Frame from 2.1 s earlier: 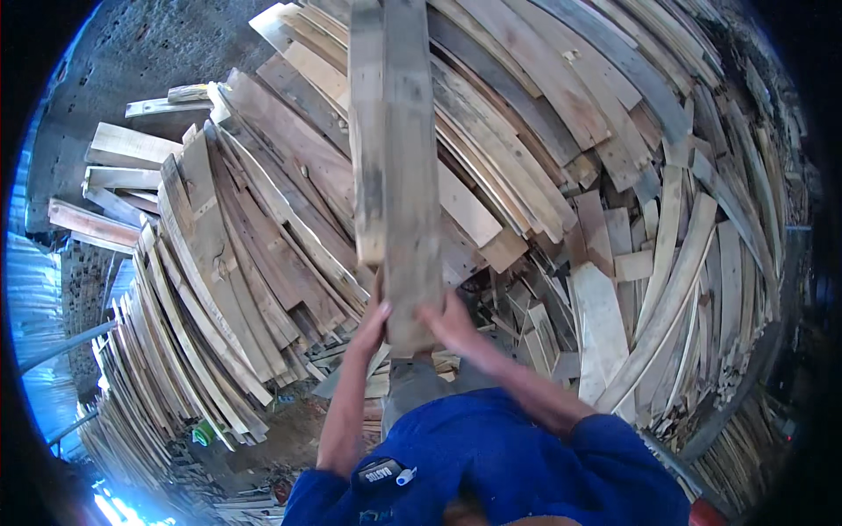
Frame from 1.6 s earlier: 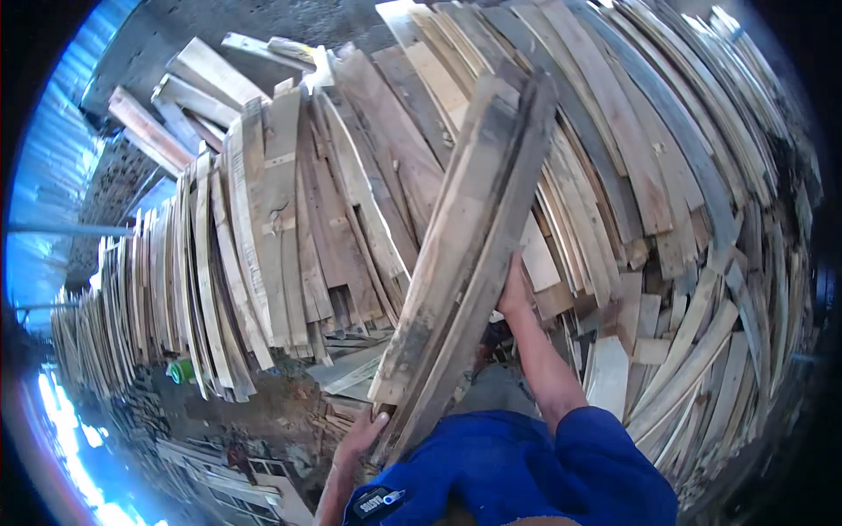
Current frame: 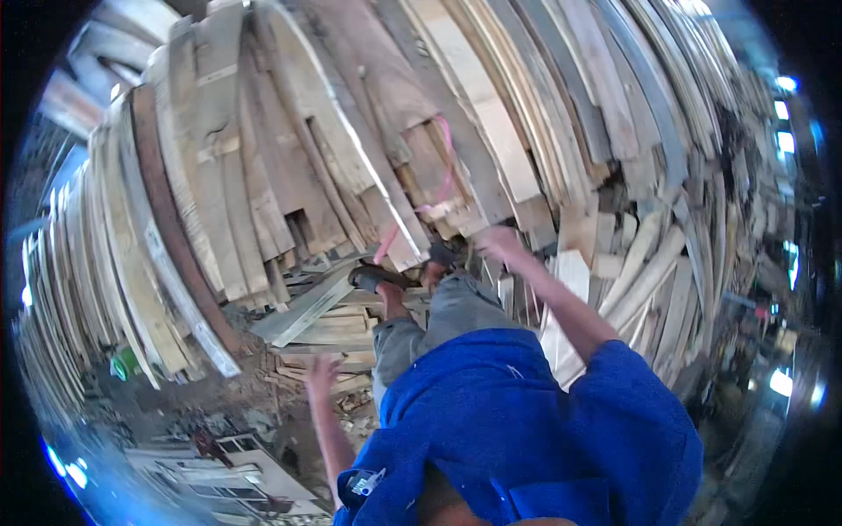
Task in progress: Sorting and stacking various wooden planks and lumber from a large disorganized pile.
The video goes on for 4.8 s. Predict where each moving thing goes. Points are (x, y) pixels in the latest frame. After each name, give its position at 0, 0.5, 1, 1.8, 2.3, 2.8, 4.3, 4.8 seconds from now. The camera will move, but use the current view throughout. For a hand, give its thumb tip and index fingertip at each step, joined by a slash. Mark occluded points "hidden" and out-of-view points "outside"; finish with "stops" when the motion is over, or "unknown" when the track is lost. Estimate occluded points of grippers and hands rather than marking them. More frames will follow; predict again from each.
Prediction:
bundle of stained tan planks: (533, 92) (533, 92) (533, 92) (471, 108) (408, 109) (420, 187) (153, 241) (153, 241)
left hand: (320, 355)/(326, 355) (384, 298)/(375, 299) (410, 312)/(400, 315) (477, 198)/(472, 190) (402, 220)/(390, 201) (399, 412)/(360, 382) (331, 401)/(329, 398) (321, 359)/(315, 354)
right hand: (477, 238)/(473, 242) (588, 199)/(586, 203) (572, 182)/(566, 186) (502, 229)/(494, 231) (438, 220)/(423, 224) (468, 154)/(430, 165) (504, 231)/(513, 237) (522, 202)/(546, 182)

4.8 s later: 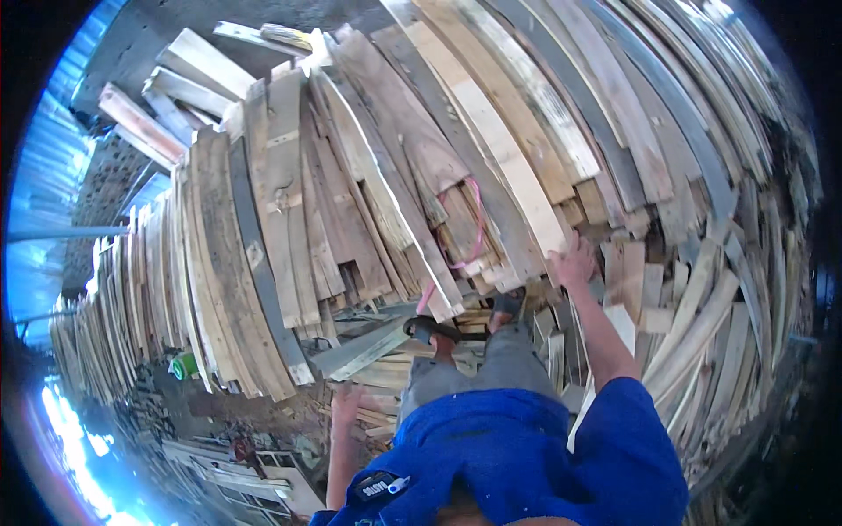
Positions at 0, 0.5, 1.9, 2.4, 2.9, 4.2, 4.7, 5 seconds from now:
pale peach planks: (497, 138) (515, 138) (538, 113) (521, 147) (468, 180) (201, 259) stops
reddish-brown plank: (516, 105) (516, 105) (516, 105) (516, 105) (516, 105) (516, 105) (516, 105) (532, 100)
left hand: (355, 386)/(353, 382) (420, 387)/(415, 384) (468, 335)/(459, 330) (531, 228)/(543, 236) (455, 293)/(450, 290) (285, 358)/(280, 351) (416, 406)/(415, 402) (410, 397)/(407, 400)
right hand: (555, 253)/(579, 231) (542, 238)/(563, 211) (584, 200)/(566, 204) (563, 268)/(540, 275) (517, 247)/(504, 260) (479, 249)/(486, 256) (534, 181)/(563, 165) (565, 163)/(574, 157)

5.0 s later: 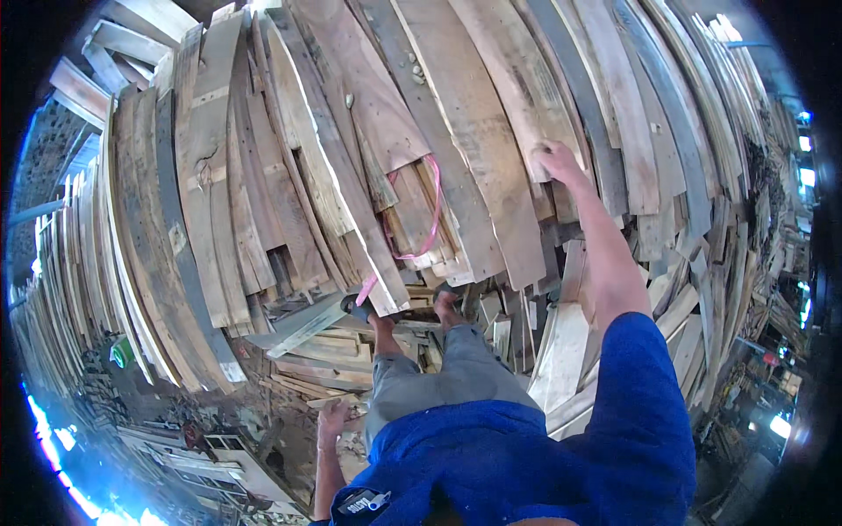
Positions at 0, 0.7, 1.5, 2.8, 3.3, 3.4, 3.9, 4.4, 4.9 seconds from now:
reddish-brown plank: (507, 79) (428, 162) (425, 151) (418, 148) (388, 273) (368, 286) (110, 341) (112, 258) (112, 258)
narrow grey plank: (559, 112) (559, 112) (534, 72) (451, 132) (390, 247) (364, 258) (118, 336) (139, 260) (139, 260)
left hand: (347, 402)/(344, 404) (423, 296)/(421, 286) (430, 304)/(414, 281) (453, 301)/(444, 287) (374, 441)/(349, 436) (371, 448)/(347, 446) (221, 451)/(210, 454) (278, 400)/(276, 393) (325, 357)/(319, 350)
right hand: (527, 153)/(536, 146) (524, 207)/(529, 209) (557, 168)/(564, 173) (472, 292)/(487, 301) (420, 227)/(377, 238) (393, 245)/(349, 271) (124, 347)/(128, 319) (539, 289)/(538, 293) (624, 236)/(648, 231)

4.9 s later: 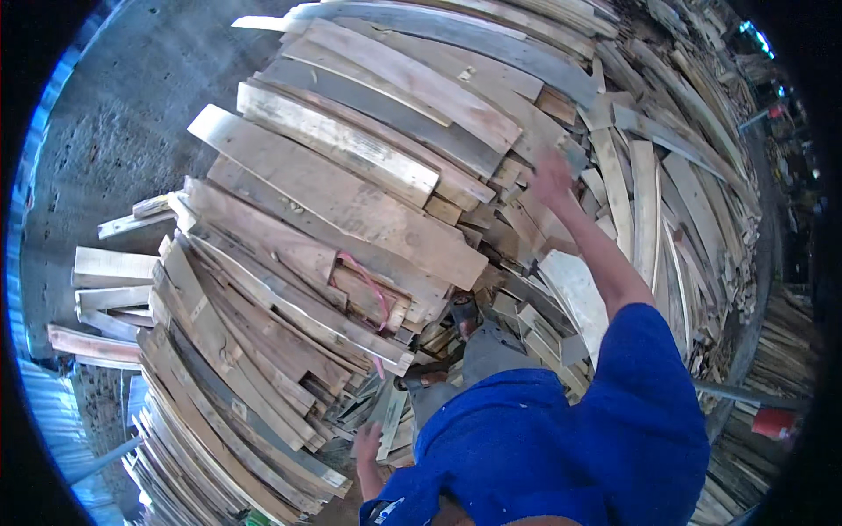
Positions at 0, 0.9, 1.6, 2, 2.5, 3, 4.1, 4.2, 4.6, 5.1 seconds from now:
bunch of wide pinkish and tan planks: (421, 79) (431, 65) (399, 104) (420, 105) (396, 133) (383, 154) (397, 200) (384, 214) (390, 271) (247, 386)
left hand: (377, 427)/(375, 426) (392, 415)/(391, 417) (409, 411)/(407, 416) (408, 361)/(404, 362) (422, 196)/(422, 202) (440, 233)/(430, 232) (401, 328)/(383, 311) (385, 363)/(361, 345) (403, 464)/(375, 460) (386, 508)/(368, 522)
right hand: (516, 173)/(531, 149) (540, 117)/(541, 89) (512, 150)/(526, 138) (511, 161)/(521, 161) (467, 191)/(465, 189) (451, 252)/(443, 243) (434, 305)/(418, 302) (445, 267)/(421, 272) (413, 239)/(382, 260) (192, 374)/(199, 400)

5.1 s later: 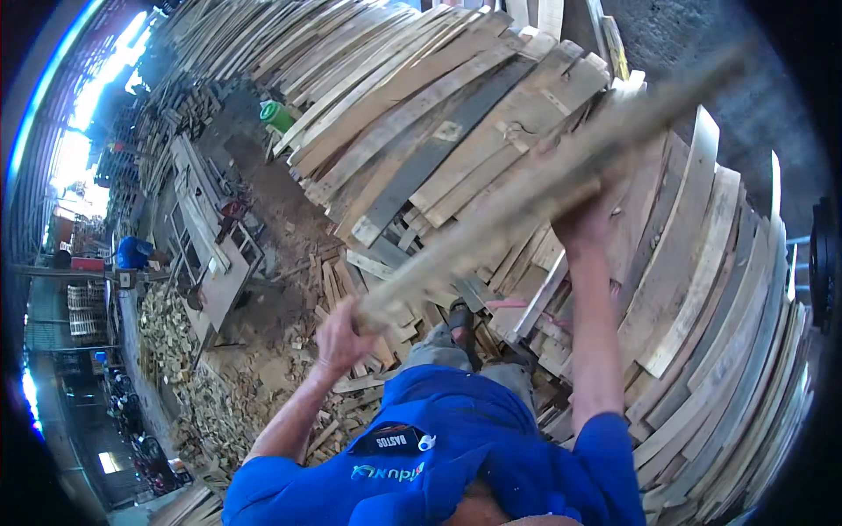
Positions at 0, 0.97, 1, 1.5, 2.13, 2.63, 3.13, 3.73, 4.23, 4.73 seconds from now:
bunch of wide pinkish and tan planks: (546, 191) (441, 98) stops
white plank with a knot: (732, 400) (732, 400) (732, 400) (737, 411) (709, 408) (690, 348) (694, 342) (691, 352) (685, 346) (681, 341)
long thin brown plank: (708, 411) (708, 411) (708, 411) (708, 411) (708, 411) (708, 411) (714, 396) (699, 386) (697, 395) (698, 450)
left hand: (381, 328)/(358, 300) (399, 324)/(405, 319) (395, 326)/(399, 321) (463, 309)/(453, 295) (601, 393)/(589, 391) (601, 375)/(596, 367) (598, 376)/(590, 373) (596, 371)/(590, 368) (594, 362)/(591, 358) (591, 360)/(589, 350)
right hand: (622, 172)/(566, 145) (641, 438)/(656, 454) (639, 439)/(656, 455) (629, 453)/(638, 451) (608, 425)/(597, 423) (640, 457)/(661, 466) (603, 483)/(604, 472) (589, 437)/(578, 432) (602, 444)/(587, 438) (631, 493)/(621, 493)

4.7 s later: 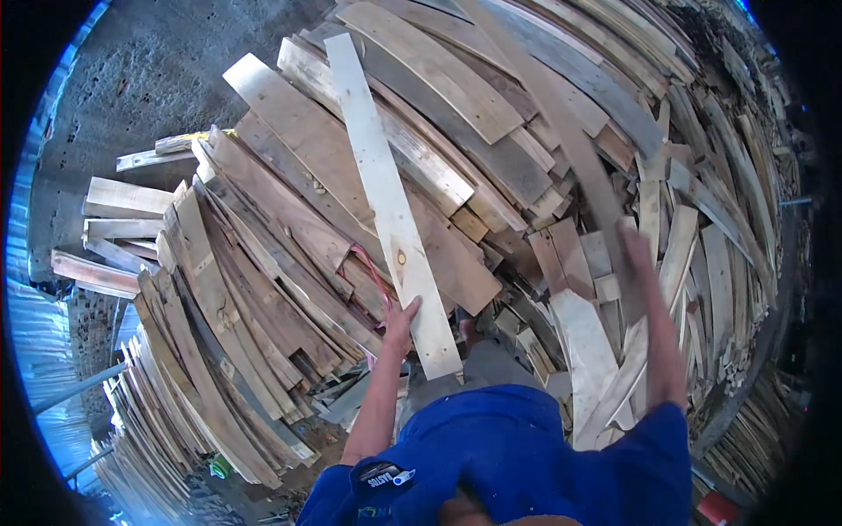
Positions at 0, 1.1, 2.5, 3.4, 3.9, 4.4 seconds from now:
white plank with a knot: (391, 204) (402, 180) (203, 386) hidden hidden hidden
long thin brown plank: (572, 138) (574, 65) (574, 65) (574, 65) (574, 65) (576, 46)
short wide tan plank: (441, 66) (453, 99) (212, 356) (189, 303) stops
left hand: (420, 299)/(416, 290) (436, 299)/(439, 297) (308, 465)/(307, 469) (402, 358)/(397, 350) (402, 338)/(397, 331) (425, 335)/(419, 327)
right hand: (621, 225)/(619, 234) (495, 206)/(515, 182) (263, 371)/(255, 358) (622, 232)/(641, 223) (637, 200)/(659, 181) (653, 198)/(662, 188)

